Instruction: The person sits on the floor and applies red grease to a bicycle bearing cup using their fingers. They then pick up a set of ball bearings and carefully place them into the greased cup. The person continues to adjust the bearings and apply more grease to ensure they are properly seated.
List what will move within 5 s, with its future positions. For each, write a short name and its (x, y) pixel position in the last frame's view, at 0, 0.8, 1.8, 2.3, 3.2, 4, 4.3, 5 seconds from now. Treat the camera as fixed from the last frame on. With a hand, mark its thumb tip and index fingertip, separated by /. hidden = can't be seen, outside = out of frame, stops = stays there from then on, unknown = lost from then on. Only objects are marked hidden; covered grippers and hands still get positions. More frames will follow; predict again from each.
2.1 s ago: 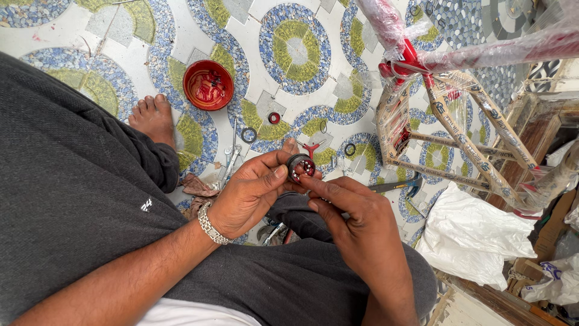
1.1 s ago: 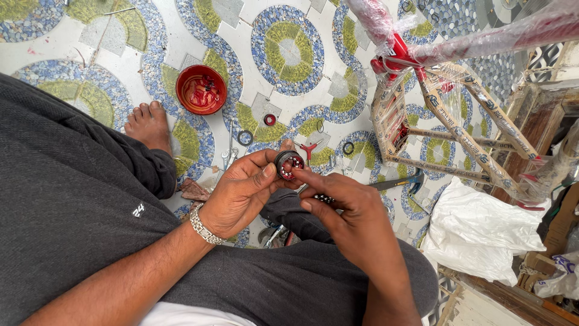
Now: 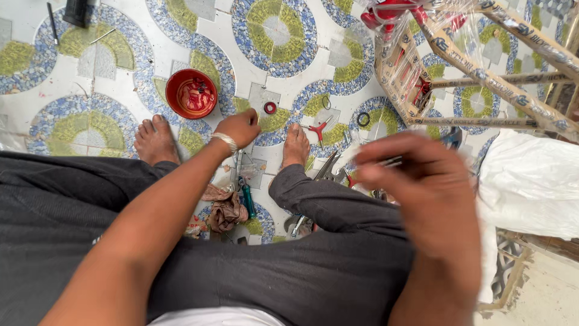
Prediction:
black bearing cup with lock ring: (258, 127) (237, 104) stops
black threaded bearing cup: (270, 108) hidden (289, 139) (298, 124) (286, 131) (284, 138) (291, 139) (296, 142)
caged ball bearing ring: (391, 162) hidden hidden hidden hidden (317, 146) (311, 142) hidden
left hand: (264, 124)/(261, 118) (261, 116)/(269, 98) (294, 163)/(287, 131) (281, 143)/(277, 116) (254, 132)/(284, 121) (256, 136)/(275, 138) (264, 137)/(283, 137) (271, 136)/(290, 141)
right hand: (364, 174)/(365, 156) (325, 221)/(309, 213) (311, 145)/(304, 130) (313, 128)/(307, 118) (301, 135)/(293, 125) (300, 148)/(298, 139) (294, 141)/(289, 131) (294, 143)/(289, 132)

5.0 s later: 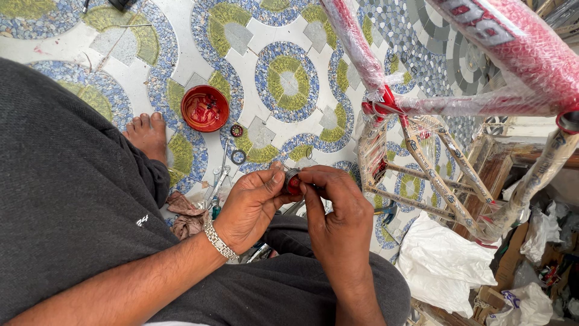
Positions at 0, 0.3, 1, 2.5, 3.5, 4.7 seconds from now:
black threaded bearing cup: (292, 182) (292, 182) (294, 181) (294, 169) (293, 168) (289, 166)
caged ball bearing ring: hidden hidden (303, 186) (294, 171) (295, 171) (291, 167)
left hand: (279, 172)/(291, 180) (280, 173)/(293, 180) (283, 174)/(297, 182) (276, 164)/(290, 167) (275, 163)/(287, 169) (269, 158)/(280, 165)
right hand: (305, 185)/(305, 175) (303, 187)/(302, 177) (299, 189)/(301, 177) (306, 195)/(303, 169) (306, 196)/(299, 169) (320, 187)/(295, 164)

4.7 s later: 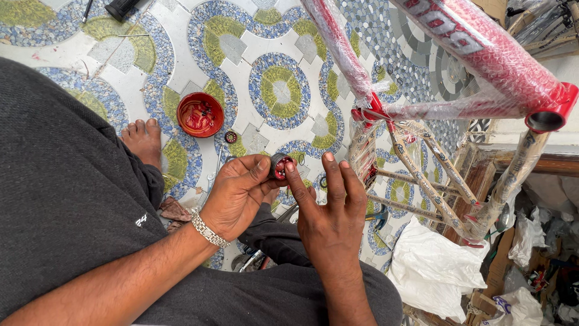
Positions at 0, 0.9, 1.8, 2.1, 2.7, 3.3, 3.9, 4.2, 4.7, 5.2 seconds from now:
black threaded bearing cup: (282, 168) (283, 169) (286, 172) (287, 177) (287, 178) (277, 164) (267, 169) (247, 157) (257, 173) (274, 179)
caged ball bearing ring: (284, 168) (285, 170) (289, 174) (289, 178) (288, 181) (273, 173) (257, 164) (249, 159) (256, 175) (275, 180)
left hand: (263, 160)/(274, 168) (264, 163)/(275, 166) (269, 168)/(279, 167) (270, 172)/(282, 168) (267, 171)/(282, 170) (261, 164)/(270, 160) (258, 184)/(259, 171) (230, 156)/(237, 152) (238, 155)/(248, 165) (248, 170)/(262, 171)
right hand: (312, 188)/(289, 166) (305, 197)/(286, 174) (303, 199)/(289, 181) (304, 198)/(297, 181) (304, 200)/(294, 180) (283, 207)/(280, 169) (290, 233)/(281, 184) (327, 255)/(327, 192) (251, 213)/(307, 172) (256, 188)/(326, 167)

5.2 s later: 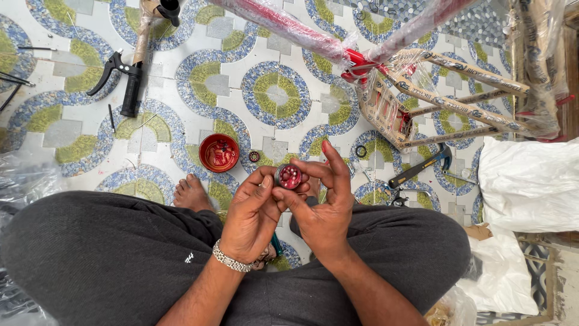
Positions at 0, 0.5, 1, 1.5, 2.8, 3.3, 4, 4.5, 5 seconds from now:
black threaded bearing cup: (289, 177) (281, 172) (281, 170) (276, 171) (274, 170) (273, 170) (272, 172) (266, 171) (272, 172)
caged ball bearing ring: (289, 177) (282, 174) (282, 174) hidden (275, 172) (275, 172) (273, 173) (268, 173) (267, 176)
left hand: (264, 179)/(278, 175) (260, 170)/(274, 170) (263, 167)/(276, 170) (260, 172)/(270, 165) (253, 165)/(268, 170) (253, 167)/(265, 171) (250, 170)/(262, 171) (244, 170)/(257, 171) (266, 183)/(266, 173)
right hand: (278, 191)/(324, 144) (275, 205)/(303, 155) (300, 202)/(286, 171) (271, 227)/(276, 182) (293, 224)/(288, 187) (286, 214)/(278, 178) (276, 223)/(270, 181) (280, 218)/(274, 182) (272, 246)/(275, 187)

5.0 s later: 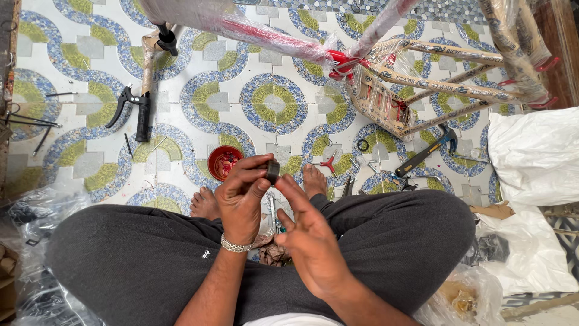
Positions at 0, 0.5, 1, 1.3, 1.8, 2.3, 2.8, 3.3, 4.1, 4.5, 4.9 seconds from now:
black bearing cup with lock ring: (259, 162) (259, 162) (259, 162) (259, 162) (259, 162) (259, 162) (259, 162) (259, 162) (269, 161) (267, 172) (256, 172)
black threaded bearing cup: (272, 171) (265, 175) (275, 178) (281, 181) (284, 186) (334, 142) (295, 168) (288, 165) (270, 156) stops
caged ball bearing ring: (268, 175) (269, 178) (277, 179) (280, 181) (281, 184) (287, 171) (290, 164) (284, 162) (272, 156) stops
left hand: (268, 181)/(267, 173) (250, 181)/(259, 175) (256, 177)/(265, 179) (260, 176)/(270, 171) (264, 177)/(275, 172) (315, 196)/(311, 178) (323, 200)/(326, 190) (302, 192)/(310, 188) (277, 173)/(290, 165) (282, 175)/(292, 165) (271, 169)/(283, 165)
right hand: (280, 238)/(277, 185) (343, 215)/(319, 172) (272, 204)/(297, 156) (273, 198)/(307, 145) (273, 200)/(312, 146) (326, 152)/(355, 124) (293, 174)/(297, 143) (276, 185)/(269, 156) (302, 181)/(314, 115) (294, 186)/(315, 123) (318, 174)/(294, 162)

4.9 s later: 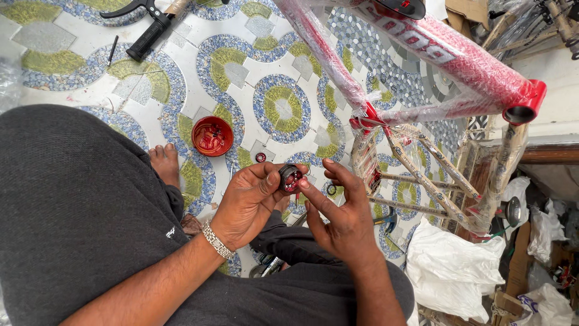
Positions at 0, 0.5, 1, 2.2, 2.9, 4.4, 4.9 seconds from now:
black bearing cup with lock ring: (290, 178) (289, 175) (300, 186) (304, 194) (298, 185) (307, 182) (283, 169)
left hand: (273, 174)/(283, 176) (271, 176)/(275, 177) (286, 200)/(285, 187) (275, 180)/(283, 186) (275, 184)/(282, 179) (246, 170)/(261, 171) (211, 163)/(216, 154)
right hand: (308, 202)/(300, 182) (301, 203)/(291, 175) (286, 240)/(293, 199) (280, 203)/(333, 173) (302, 211)/(295, 185) (281, 195)/(337, 168) (273, 182)/(305, 161)

